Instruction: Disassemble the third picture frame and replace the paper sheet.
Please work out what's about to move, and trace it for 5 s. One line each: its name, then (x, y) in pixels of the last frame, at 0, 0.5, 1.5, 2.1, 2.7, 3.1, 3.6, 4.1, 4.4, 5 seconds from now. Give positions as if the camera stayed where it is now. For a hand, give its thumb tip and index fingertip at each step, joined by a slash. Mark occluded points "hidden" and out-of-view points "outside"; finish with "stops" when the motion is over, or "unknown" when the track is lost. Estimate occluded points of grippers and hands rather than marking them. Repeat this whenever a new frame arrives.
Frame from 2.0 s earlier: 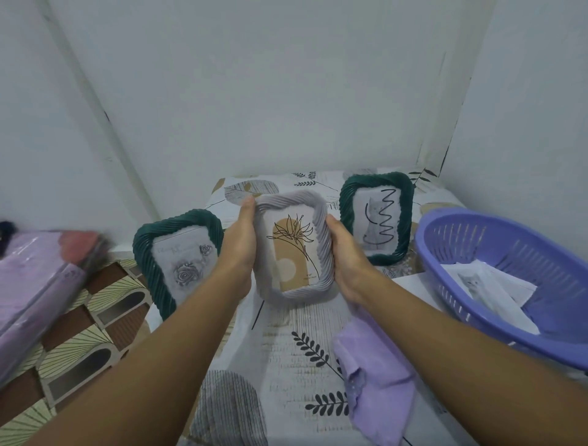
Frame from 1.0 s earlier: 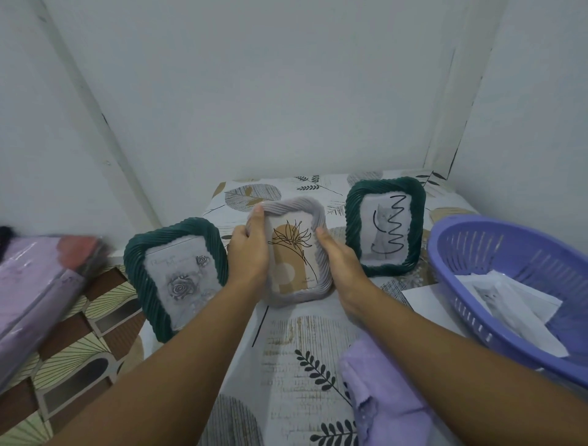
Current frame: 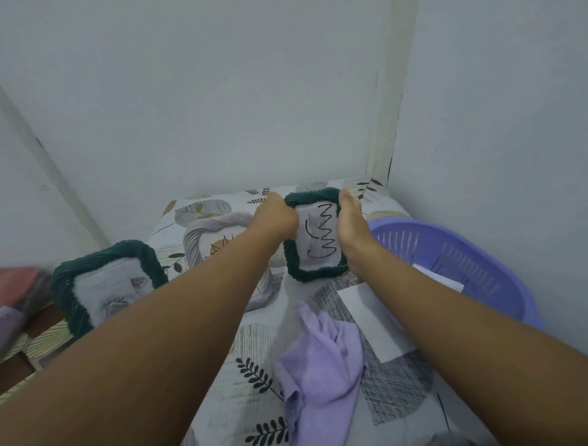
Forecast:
green picture frame with scribbled glass: (317, 235) (308, 220) (185, 317) (182, 371) (225, 392) stops
brown cardboard frame backing: hidden hidden hidden (173, 382) (217, 399) (219, 400) (220, 400) (220, 398) (220, 399) (218, 404)
left hand: (288, 216)/(281, 209) (277, 178)/(276, 175) (152, 271)/(152, 295) (126, 340)/(124, 356) (173, 359)/(167, 354) (171, 360)/(167, 354) (168, 361)/(166, 354) (159, 367)/(167, 355) (158, 367)/(165, 353) (176, 402)/(159, 427)
right hand: (345, 188)/(347, 193) (344, 186)/(339, 178) (203, 306)/(195, 322) (178, 362)/(194, 313) (206, 385)/(245, 330) (221, 358)/(248, 338) (233, 329)/(250, 338) (240, 330)/(250, 337) (240, 328)/(248, 339) (265, 383)/(257, 343)

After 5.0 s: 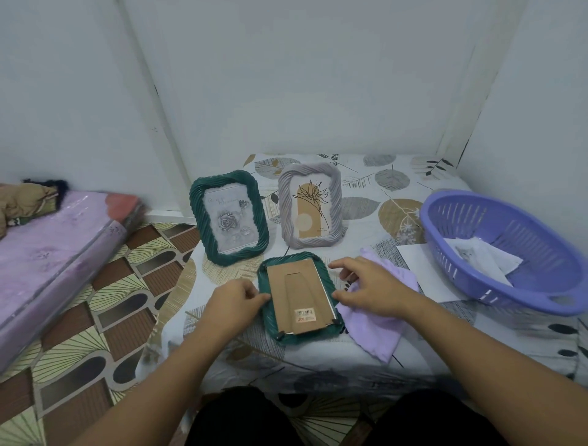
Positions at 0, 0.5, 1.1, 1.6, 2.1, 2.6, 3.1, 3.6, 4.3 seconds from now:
left hand: (267, 291)/(255, 303) (279, 330)/(276, 315) (285, 339)/(282, 319) (284, 345)/(284, 324) (284, 345)/(285, 331) (283, 343)/(285, 330) (256, 283)/(256, 280) (264, 277)/(258, 268) (263, 277)/(259, 271)
right hand: (332, 294)/(328, 267) (358, 303)/(344, 300) (342, 327)/(333, 315) (333, 336)/(327, 315) (333, 334)/(328, 315) (336, 333)/(328, 322) (332, 291)/(332, 279) (312, 264)/(320, 264) (284, 286)/(297, 266)

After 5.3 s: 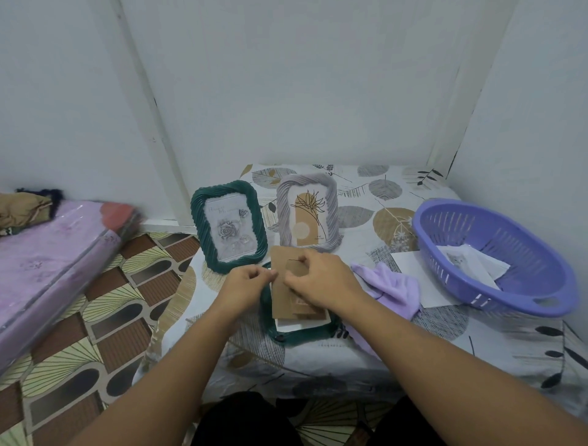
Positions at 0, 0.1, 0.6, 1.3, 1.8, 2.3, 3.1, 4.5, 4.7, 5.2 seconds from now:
green picture frame with scribbled glass: (298, 313) (298, 313) (298, 313) (294, 300) (293, 300) (289, 299) (298, 286) stops
brown cardboard frame backing: (296, 282) (296, 279) (330, 271) (353, 286) (360, 287) (367, 287) stops
white paper sheet: (300, 323) (300, 323) (300, 323) (300, 323) (298, 298) (297, 293) (367, 233) (437, 273) (431, 280) (418, 277)
left hand: (275, 268)/(276, 283) (273, 264)/(278, 277) (260, 271)/(254, 271) (251, 281)/(253, 282) (252, 279)/(251, 279) (252, 279)/(250, 280) (314, 232)/(313, 246) (418, 266)/(414, 267) (421, 264)/(413, 272) (426, 223)/(417, 242)
right hand: (283, 271)/(298, 259) (285, 268)/(304, 249) (323, 261)/(334, 244) (344, 279)/(360, 272) (302, 284)/(322, 286) (303, 292)/(317, 286) (371, 232)/(374, 248) (449, 259)/(453, 260) (452, 254)/(478, 279) (476, 256)/(481, 260)

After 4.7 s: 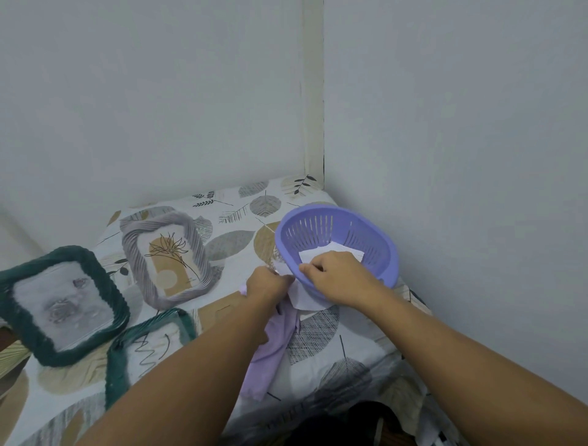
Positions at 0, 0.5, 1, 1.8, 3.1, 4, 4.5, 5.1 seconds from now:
green picture frame with scribbled glass: (150, 355) (150, 355) (150, 355) (150, 355) (150, 355) (150, 355) (150, 355) (146, 376)
white paper sheet with printed picture: (317, 255) (325, 267) (326, 265) (297, 215) (123, 332) (116, 346) (157, 337) (154, 357)
left hand: (292, 277)/(284, 289) (285, 238)/(282, 257) (291, 249)/(279, 260) (276, 210)/(281, 226) (96, 337)/(102, 344) (87, 349)/(94, 357) (116, 351)/(107, 375) (138, 372)/(121, 356)
right hand: (304, 265)/(326, 283) (334, 256)/(341, 257) (338, 289)/(353, 249) (313, 228)/(311, 228) (173, 329)/(173, 326) (149, 345)/(158, 338) (169, 334)/(180, 312) (170, 349)/(189, 335)

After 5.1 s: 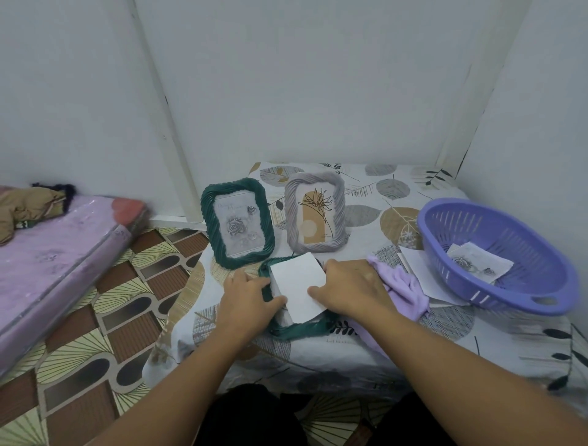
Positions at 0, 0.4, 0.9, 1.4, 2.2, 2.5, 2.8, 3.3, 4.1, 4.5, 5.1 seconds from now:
left hand: (285, 294)/(270, 276) (281, 287)/(274, 281) (284, 283)/(270, 279) (283, 279)/(270, 276) (271, 280)/(266, 281) (274, 281)/(270, 281) (275, 278)/(271, 276) (281, 283)/(277, 276) (283, 282)/(274, 272) (281, 282)/(277, 274) (278, 281)/(280, 267)
right hand: (315, 285)/(329, 280) (313, 287)/(330, 280) (304, 289)/(321, 281) (311, 278)/(315, 277) (313, 278)/(320, 270) (316, 277)/(321, 270) (314, 279)/(321, 272) (312, 281)/(321, 269) (306, 289)/(314, 287) (308, 287)/(317, 288) (309, 287)/(318, 281)

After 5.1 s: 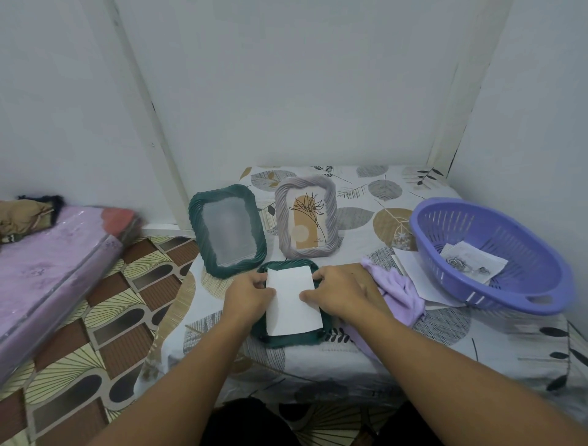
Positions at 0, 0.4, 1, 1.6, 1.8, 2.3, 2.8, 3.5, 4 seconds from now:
brown cardboard frame backing: (360, 287) (360, 287) (360, 287) (360, 287) (360, 287) (349, 294) (355, 291) (308, 280) (288, 289)
white paper sheet with printed picture: (293, 301) (292, 301) (291, 302) (291, 302) (292, 302) (292, 302) (295, 301) (285, 321) (285, 321)
left hand: (271, 289)/(273, 275) (271, 291)/(272, 274) (283, 300)/(278, 284) (291, 313)/(282, 285) (295, 313)/(282, 279) (296, 316)/(282, 284) (293, 312)/(281, 283) (279, 280)/(277, 277) (268, 281)/(268, 291)
right hand: (303, 294)/(311, 288) (303, 292)/(314, 277) (296, 297)/(303, 275) (294, 307)/(304, 274) (294, 306)/(306, 273) (333, 285)/(354, 268) (334, 291)/(367, 260) (282, 274)/(316, 253) (308, 279)/(301, 276)

